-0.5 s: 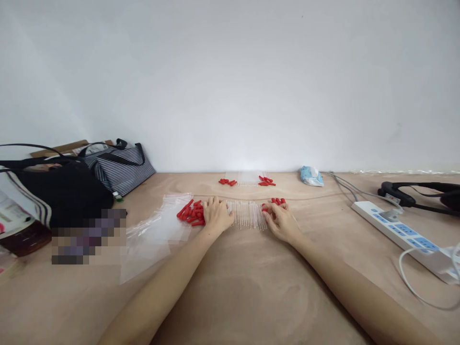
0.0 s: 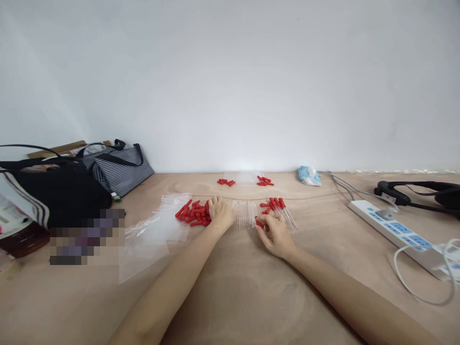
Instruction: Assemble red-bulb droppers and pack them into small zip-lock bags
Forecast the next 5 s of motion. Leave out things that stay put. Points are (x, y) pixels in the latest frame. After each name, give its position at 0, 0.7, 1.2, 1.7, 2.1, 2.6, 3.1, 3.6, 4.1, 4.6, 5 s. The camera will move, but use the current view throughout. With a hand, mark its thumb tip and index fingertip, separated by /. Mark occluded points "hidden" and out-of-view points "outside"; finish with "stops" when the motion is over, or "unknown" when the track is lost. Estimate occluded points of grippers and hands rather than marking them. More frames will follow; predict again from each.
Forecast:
red rubber bulb: (260, 223) (245, 237) (246, 240) (247, 243) (245, 243) (252, 211) (278, 201) stops
clear dropper tube: hidden (234, 237) (236, 239) (235, 242) (234, 241) (244, 227) (287, 216) hidden hidden hidden hidden
clear dropper tube: hidden hidden hidden hidden hidden hidden hidden hidden hidden (233, 222) (236, 235)
left hand: (231, 209)/(228, 208) (227, 237)/(234, 236) (227, 241)/(237, 240) (227, 243)/(238, 242) (228, 243)/(238, 241) (234, 239)/(232, 228) (231, 241)/(233, 238) (225, 221)/(221, 220) (226, 208)/(221, 210) (231, 220)/(232, 221) (225, 236)/(232, 236)
right hand: (258, 228)/(256, 222) (245, 240)/(241, 239) (246, 243)/(242, 244) (244, 246)/(241, 248) (241, 245)/(239, 246) (248, 216)/(244, 216) (275, 203)/(278, 202) (268, 212)/(263, 212) (264, 214)/(263, 212) (252, 231)/(246, 223) (249, 238)/(245, 238)

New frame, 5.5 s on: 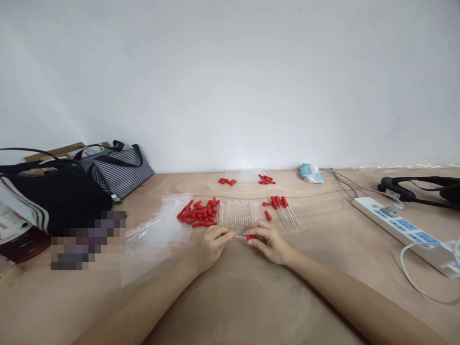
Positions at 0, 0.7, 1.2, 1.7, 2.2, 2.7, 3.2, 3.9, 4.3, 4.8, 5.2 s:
red rubber bulb: (251, 238) (254, 241) (253, 242) (251, 228) (272, 197) (274, 194) (276, 191) hidden hidden hidden hidden
clear dropper tube: (240, 237) (240, 239) (238, 241) (238, 234) (278, 214) hidden hidden hidden hidden hidden hidden
red rubber bulb: (268, 216) (268, 216) (268, 216) (268, 216) (268, 216) (268, 216) (268, 216) (272, 219) (252, 233) (249, 237) (249, 238)
left hand: (228, 238)/(237, 236) (229, 241)/(238, 240) (229, 244)/(238, 244) (234, 240)/(238, 233) (236, 244)/(239, 236) (236, 245)/(239, 244) (250, 214)/(246, 213) (252, 205)/(249, 204) (227, 237)/(234, 233) (229, 239)/(237, 236) (229, 241)/(237, 238)
right hand: (249, 240)/(244, 238) (248, 244)/(245, 245) (246, 247)/(244, 245) (244, 237)/(244, 233) (275, 204)/(277, 199) (268, 206)/(264, 204) (272, 192)/(272, 191) (269, 225)/(273, 225) (251, 236)/(244, 235) (246, 241)/(241, 241) (245, 240)/(239, 242)

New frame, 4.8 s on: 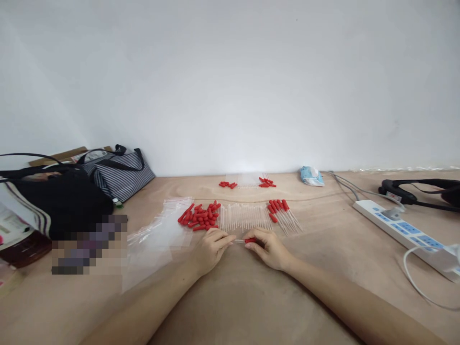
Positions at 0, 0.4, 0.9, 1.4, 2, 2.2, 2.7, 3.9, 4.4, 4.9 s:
red rubber bulb: (251, 241) (250, 242) (251, 247) (252, 233) (284, 199) (284, 202) hidden hidden hidden hidden
clear dropper tube: (238, 241) (239, 242) (240, 247) (238, 240) (292, 215) (292, 218) hidden hidden hidden hidden
red rubber bulb: (273, 218) (273, 218) (273, 218) (273, 218) (273, 218) (273, 218) hidden (252, 249) stops
left hand: (230, 243)/(238, 240) (231, 245)/(239, 241) (233, 248)/(242, 245) (236, 245)/(241, 236) (234, 244)/(238, 238) (234, 245)/(237, 243) (225, 220)/(219, 219) (226, 246)/(227, 252) (236, 243)/(234, 246) (238, 244)/(236, 249)
right hand: (247, 245)/(242, 245) (247, 244)/(240, 246) (247, 249)/(242, 252) (244, 241)/(245, 237) (283, 202)/(283, 201) (280, 203)/(281, 203) (271, 216)/(275, 219) (251, 251)/(244, 248) (252, 248)/(245, 245) (250, 250)/(245, 251)

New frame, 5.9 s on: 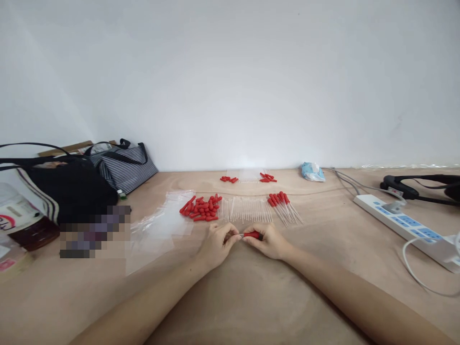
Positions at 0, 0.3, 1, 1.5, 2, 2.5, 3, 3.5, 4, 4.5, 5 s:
red rubber bulb: (252, 235) (258, 225) (280, 180) (279, 194) hidden hidden hidden hidden hidden hidden hidden
clear dropper tube: (239, 235) (242, 231) (290, 192) hidden hidden hidden hidden hidden hidden hidden hidden
red rubber bulb: hidden hidden hidden hidden hidden hidden (231, 232) (232, 233) (233, 239) (233, 240) (272, 199)
clear dropper tube: hidden hidden hidden hidden hidden hidden (249, 224) (244, 232) (244, 238) (243, 239) (279, 212)
left hand: (239, 235)/(237, 238) (234, 235)/(239, 227) (235, 234)/(236, 235) (235, 238)/(237, 238) (215, 207)/(208, 204) (212, 199)/(209, 204) (234, 236)/(236, 230) (234, 235)/(239, 236) (236, 240)/(237, 243) (236, 240)/(238, 244) (219, 224)/(220, 214)
right hand: (246, 239)/(245, 239) (248, 230)/(250, 227) (275, 184)/(275, 183) (275, 195)/(278, 195) (269, 206)/(271, 203) (270, 205)/(272, 209) (255, 230)/(250, 229) (252, 235)/(245, 236) (253, 239)/(248, 242) (248, 239)/(242, 243) (277, 203)/(276, 202)

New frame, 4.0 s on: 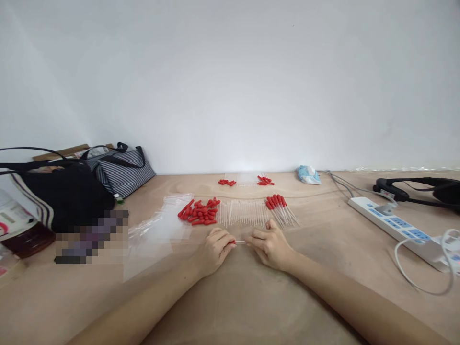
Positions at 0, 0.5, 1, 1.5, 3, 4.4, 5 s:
red rubber bulb: (232, 242) (232, 244) (269, 203) hidden hidden hidden hidden
clear dropper tube: (242, 241) (241, 243) (277, 215) hidden hidden hidden hidden
clear dropper tube: hidden hidden hidden hidden (246, 233) (244, 248) (242, 246)
left hand: (234, 243)/(236, 247) (235, 244)/(237, 248) (218, 228)/(219, 217) (218, 230)/(219, 222) (235, 247)/(233, 241) (237, 249)/(238, 256) (237, 247)/(240, 251)
right hand: (252, 243)/(246, 245) (246, 243)/(241, 246) (275, 206)/(274, 205) (275, 206)/(276, 207) (253, 237)/(249, 238) (250, 248)/(245, 251) (246, 248)/(242, 250)

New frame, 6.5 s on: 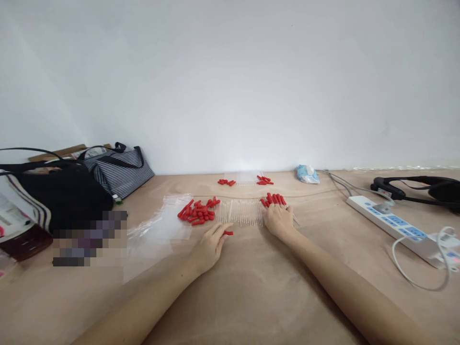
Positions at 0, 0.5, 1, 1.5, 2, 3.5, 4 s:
red rubber bulb: (228, 233) (230, 235) (230, 235) (232, 244) (233, 247) hidden hidden
clear dropper tube: hidden (246, 229) (241, 236) (243, 242) (243, 245) hidden hidden
left hand: (225, 235)/(232, 231) (233, 238)/(234, 240) (233, 237)/(236, 239) (236, 246)/(238, 249) (238, 248)/(239, 252) (211, 215)/(209, 211) (209, 207)/(213, 208)
right hand: (268, 210)/(268, 214) (256, 234)/(246, 232) (249, 242)/(241, 240) (251, 244)/(244, 245) (245, 244)/(243, 250) (262, 212)/(265, 214) (263, 209)/(264, 212)

